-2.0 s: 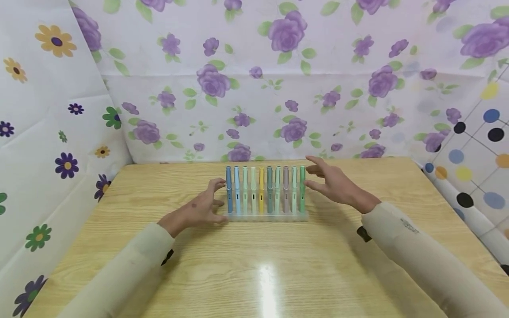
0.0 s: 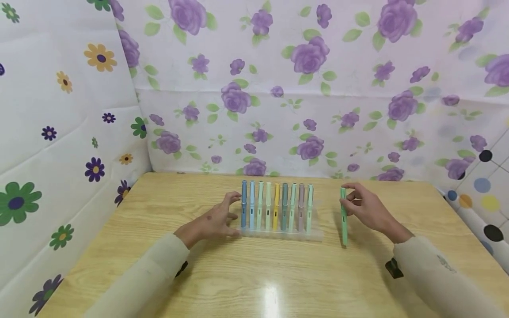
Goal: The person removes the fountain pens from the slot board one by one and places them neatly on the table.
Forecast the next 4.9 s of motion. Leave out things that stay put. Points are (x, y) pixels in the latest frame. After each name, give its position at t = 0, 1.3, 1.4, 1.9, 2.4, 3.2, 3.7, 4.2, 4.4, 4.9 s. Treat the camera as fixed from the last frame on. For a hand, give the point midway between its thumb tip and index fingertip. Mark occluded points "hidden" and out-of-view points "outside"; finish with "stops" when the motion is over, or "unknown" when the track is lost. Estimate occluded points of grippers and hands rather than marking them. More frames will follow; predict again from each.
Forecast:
green fountain pen: (344, 216) (347, 216) (347, 216) (343, 218) (343, 225) stops
pale mint fountain pen: (309, 208) (309, 208) (309, 208) (309, 208) (309, 208) (309, 208) (309, 208) (309, 204) (310, 206) (332, 202)
right hand: (336, 192) (338, 193) (338, 192) (333, 195) (331, 204) (333, 199) (318, 186) (306, 186) (306, 187) (325, 178)

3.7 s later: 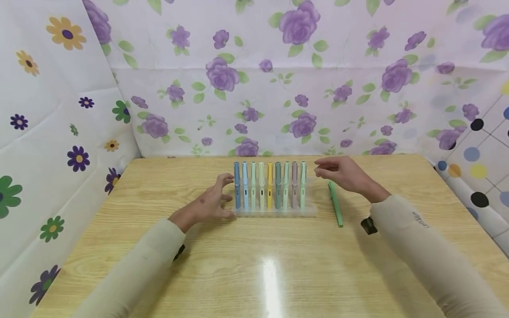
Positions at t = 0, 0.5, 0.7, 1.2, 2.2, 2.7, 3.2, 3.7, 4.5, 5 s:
pale mint fountain pen: (303, 185) (303, 185) (304, 186) (325, 181) (347, 199) (344, 202) (342, 203) stops
right hand: (312, 166) (299, 166) (299, 167) (318, 157) (337, 179) (334, 184) (333, 185) (337, 184) (296, 166) (294, 168)

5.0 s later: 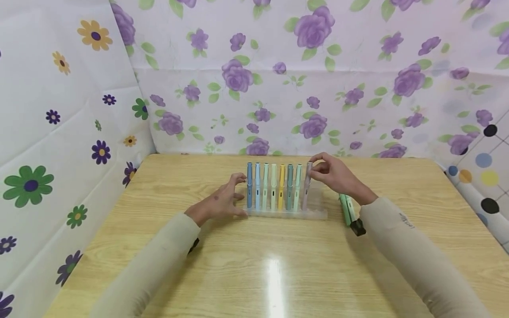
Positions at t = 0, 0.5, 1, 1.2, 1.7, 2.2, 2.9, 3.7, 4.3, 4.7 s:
mauve fountain pen: (307, 185) (326, 184) (343, 186) (351, 191) (360, 203) (358, 206) stops
right hand: (304, 168) (321, 162) (336, 163) (343, 167) (350, 181) (346, 186) (348, 179) (319, 166) (299, 167) (294, 170)

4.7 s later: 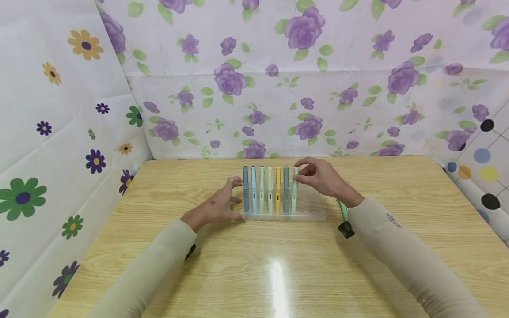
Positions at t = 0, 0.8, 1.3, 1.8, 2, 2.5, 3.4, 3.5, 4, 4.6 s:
pale mint fountain pen: (295, 190) (320, 185) (343, 186) (360, 193) (362, 198) (361, 203) stops
right hand: (290, 172) (311, 160) (334, 161) (348, 171) (350, 176) (349, 184) (345, 173) (340, 171) (315, 167) (294, 168)

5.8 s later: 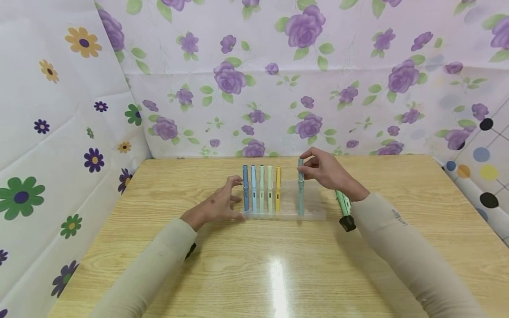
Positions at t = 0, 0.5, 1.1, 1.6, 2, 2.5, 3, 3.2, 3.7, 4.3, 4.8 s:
gray-teal fountain pen: (301, 186) (318, 188) (343, 187) (360, 190) (367, 198) (367, 202) (365, 200) (362, 194) stops
right hand: (295, 164) (309, 163) (333, 163) (349, 166) (355, 176) (355, 182) (353, 182) (356, 180) (344, 172) (314, 168) (294, 167)

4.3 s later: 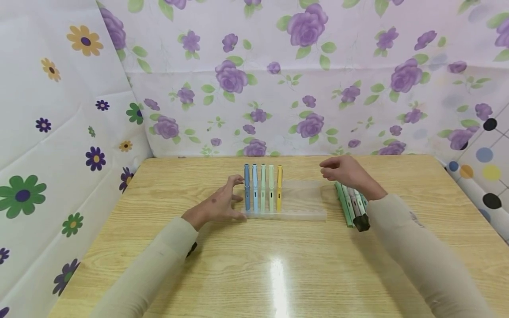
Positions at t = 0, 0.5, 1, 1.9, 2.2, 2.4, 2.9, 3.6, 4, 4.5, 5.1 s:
yellow fountain pen: (280, 188) (280, 188) (280, 188) (286, 185) (297, 185) (306, 184) (333, 182) (359, 188) (365, 190) (373, 199) (372, 202)
right hand: (316, 168) (296, 166) (279, 168) (285, 165) (294, 162) (301, 160) (324, 157) (347, 164) (354, 168) (362, 178) (360, 184)

